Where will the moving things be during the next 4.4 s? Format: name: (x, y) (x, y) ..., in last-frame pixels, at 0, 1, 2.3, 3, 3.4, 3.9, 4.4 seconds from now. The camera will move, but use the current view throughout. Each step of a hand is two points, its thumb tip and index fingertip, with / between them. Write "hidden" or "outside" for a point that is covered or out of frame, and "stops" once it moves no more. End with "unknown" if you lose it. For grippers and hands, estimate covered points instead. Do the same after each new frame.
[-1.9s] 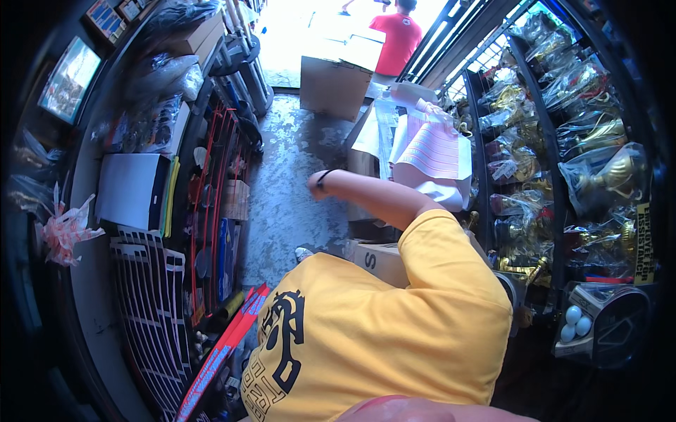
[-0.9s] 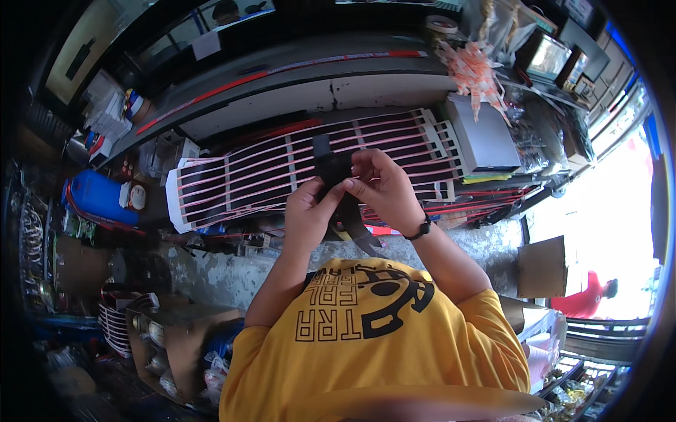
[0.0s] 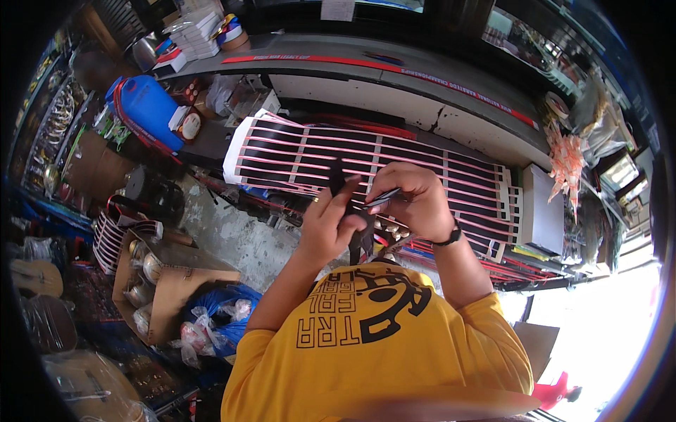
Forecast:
bunch of red printed lanyard straps: (357, 216) (340, 183) (327, 202) (342, 212) (280, 210) (223, 208) (185, 151)
red printed lanyard strap: hidden hidden hidden (404, 159) (436, 131) (456, 126) (375, 85)
left hand: (361, 212)/(353, 181) (321, 184)/(337, 168) (318, 171)/(325, 166) (370, 216)/(345, 217) (303, 233)/(279, 222) (215, 204)/(206, 174) (182, 111)/(172, 102)
right hand: (374, 210)/(373, 197) (367, 170)/(338, 114) (341, 186)/(338, 176) (457, 66)/(456, 73) (571, 45)/(570, 48) (625, 95)/(623, 95) (623, 126)/(621, 127)

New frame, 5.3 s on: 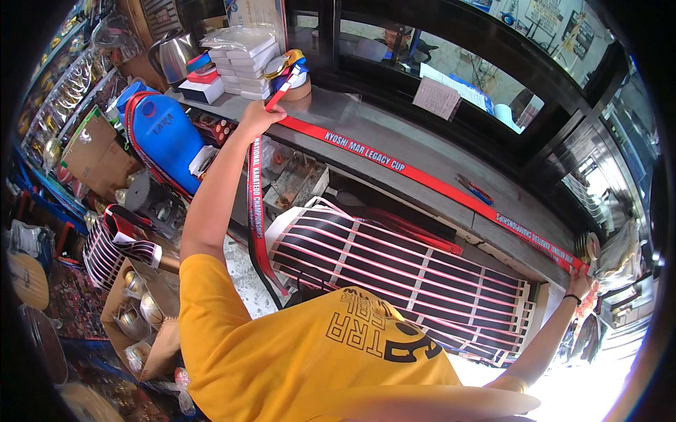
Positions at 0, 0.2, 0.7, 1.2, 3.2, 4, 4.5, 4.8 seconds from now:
bunch of red printed lanyard straps: (256, 206) (256, 206) (250, 190) (245, 185) (235, 202) (115, 308) (63, 240) (110, 244)
red printed lanyard strap: (438, 187) (440, 189) (441, 192) (446, 193) (435, 190) (193, 243) (109, 143) (148, 179)
left hand: (283, 115)/(280, 115) (283, 116)/(279, 115) (281, 117)/(276, 115) (272, 115)/(267, 111) (229, 130)/(225, 128) (49, 229)/(51, 230) (26, 195)/(27, 197) (84, 204)/(83, 207)
right hand: (584, 265)/(585, 269) (581, 265)/(582, 268) (575, 265)/(582, 267) (574, 265)/(579, 267) (576, 258)/(579, 255) (337, 23)/(326, 25) outside (171, 81)/(165, 78)

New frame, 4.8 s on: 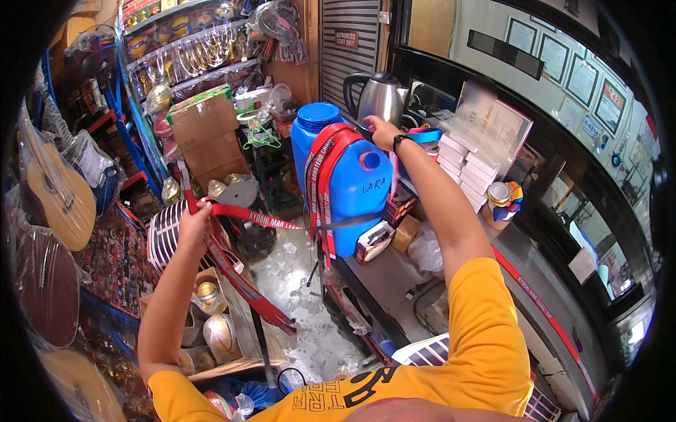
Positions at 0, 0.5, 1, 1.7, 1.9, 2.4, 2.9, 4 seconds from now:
bunch of red printed lanyard straps: (227, 269) (247, 288) (257, 299) (196, 277) (176, 281) (145, 279) (160, 257) (185, 289)
red printed lanyard strap: (315, 227) (320, 292) (333, 296) (330, 234) (292, 162) (297, 163) (298, 192) (315, 188)
left hand: (207, 202)/(205, 205) (251, 248)/(250, 250) (269, 259)/(265, 260) (164, 216)/(166, 213) (114, 208)/(118, 203) (83, 197)/(89, 190) (112, 177)/(119, 172) (164, 211)/(172, 205)
right hand: (374, 130)/(365, 121) (378, 250)/(378, 234) (384, 234)/(383, 234) (390, 59)/(390, 57) (376, 74)/(376, 77) (366, 118)/(365, 124) (343, 139)/(333, 127) (363, 130)/(354, 123)

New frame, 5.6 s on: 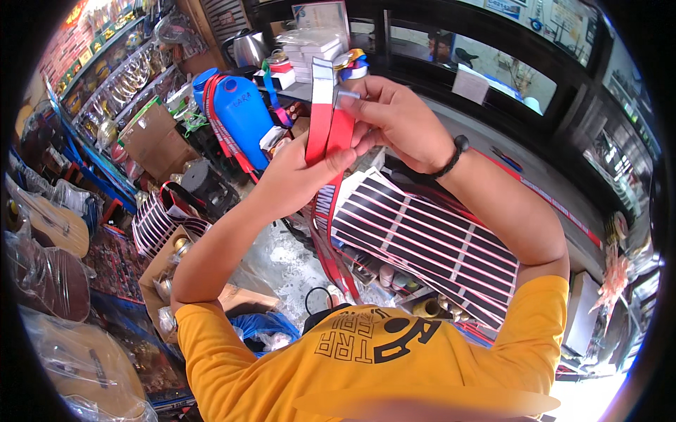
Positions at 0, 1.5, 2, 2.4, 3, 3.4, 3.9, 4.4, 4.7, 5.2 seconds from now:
bunch of red printed lanyard straps: (324, 200) (258, 161) (293, 161) (313, 154) (318, 145) (320, 148) (315, 151) (307, 146) (301, 142) (301, 141)
red printed lanyard strap: (342, 127) (476, 186) (478, 189) (479, 157) (485, 151) (482, 156) (484, 159) stops
left hand: (344, 148)/(341, 149) (284, 141)/(282, 143) (307, 109)/(305, 112) (328, 96)/(324, 96) (337, 93)/(333, 94) (339, 95)/(333, 94) (335, 98)/(328, 96) (326, 97)/(321, 97) (320, 96)/(316, 98) (320, 96)/(316, 97)
right hand: (339, 94)/(340, 103) (646, 246)/(643, 245) (618, 271)/(618, 267) (613, 252)/(614, 254) (609, 242)/(611, 250) (608, 241)/(609, 248) (605, 243)/(608, 247) stops

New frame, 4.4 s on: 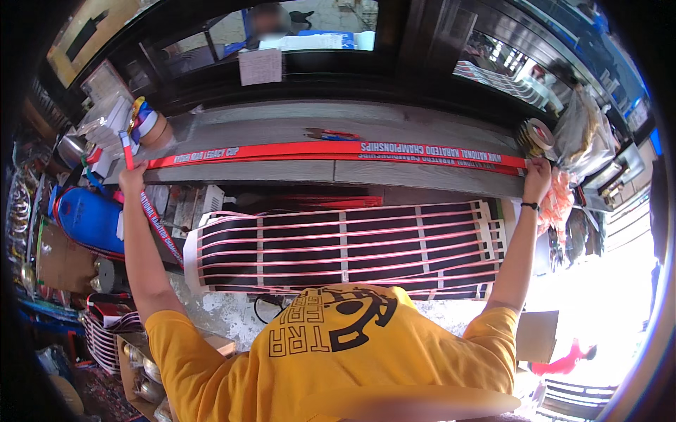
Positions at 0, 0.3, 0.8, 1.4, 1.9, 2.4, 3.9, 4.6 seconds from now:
bunch of red printed lanyard straps: (154, 219) (150, 216) (149, 215) (152, 219) (196, 202) (217, 230) (144, 259) (142, 258)
red printed lanyard strap: (306, 149) (309, 150) (307, 152) (304, 153) (290, 155) stops
red printed lanyard strap: hidden hidden hidden hidden hidden hidden (311, 183) (326, 159)
left hand: (145, 160)/(143, 162) (142, 161)/(141, 164) (142, 161)/(140, 163) (126, 157)/(133, 158) (224, 173)/(217, 168) (254, 169)/(256, 167) (150, 245)/(147, 243) (131, 202)/(132, 209)
right hand: (529, 161)/(532, 160) (526, 165)/(528, 163) (526, 165)/(527, 164) (522, 151)/(527, 149) (304, 148)/(303, 131) (272, 145)/(270, 116) (536, 125)/(534, 125) (549, 143)/(549, 144)

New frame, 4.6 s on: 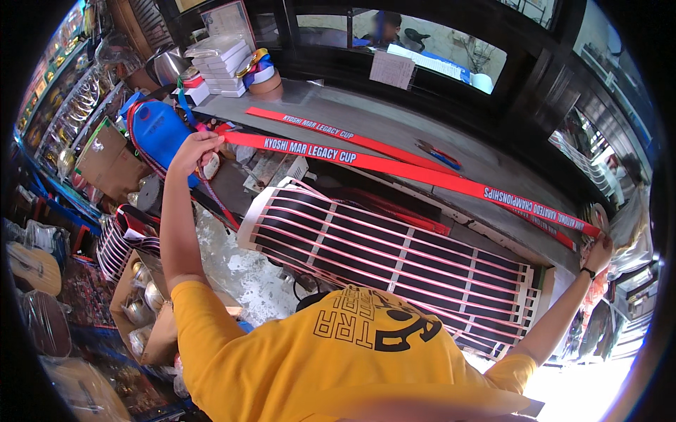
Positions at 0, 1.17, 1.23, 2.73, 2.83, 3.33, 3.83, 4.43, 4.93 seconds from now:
bunch of red printed lanyard straps: (208, 190) (234, 176) (232, 174) (227, 164) (226, 161) (218, 167) (272, 146) (299, 163) (314, 166)
red printed lanyard strap: (420, 174) (411, 161) stops
left hand: (221, 136)/(219, 142) (243, 117)/(237, 118) (245, 119)/(240, 117) (240, 110)/(237, 110) (239, 109)/(237, 109) (211, 101)/(212, 94) (306, 144)/(293, 76) (334, 173)/(351, 136) (345, 181)/(364, 146)
right hand: (603, 232)/(602, 233) (583, 236)/(588, 233) (585, 237)/(587, 232) (530, 225)/(534, 209) (524, 225)/(524, 209) (522, 205)/(521, 193) (387, 150)/(395, 106) (384, 170)/(371, 152) (412, 164)/(402, 157)

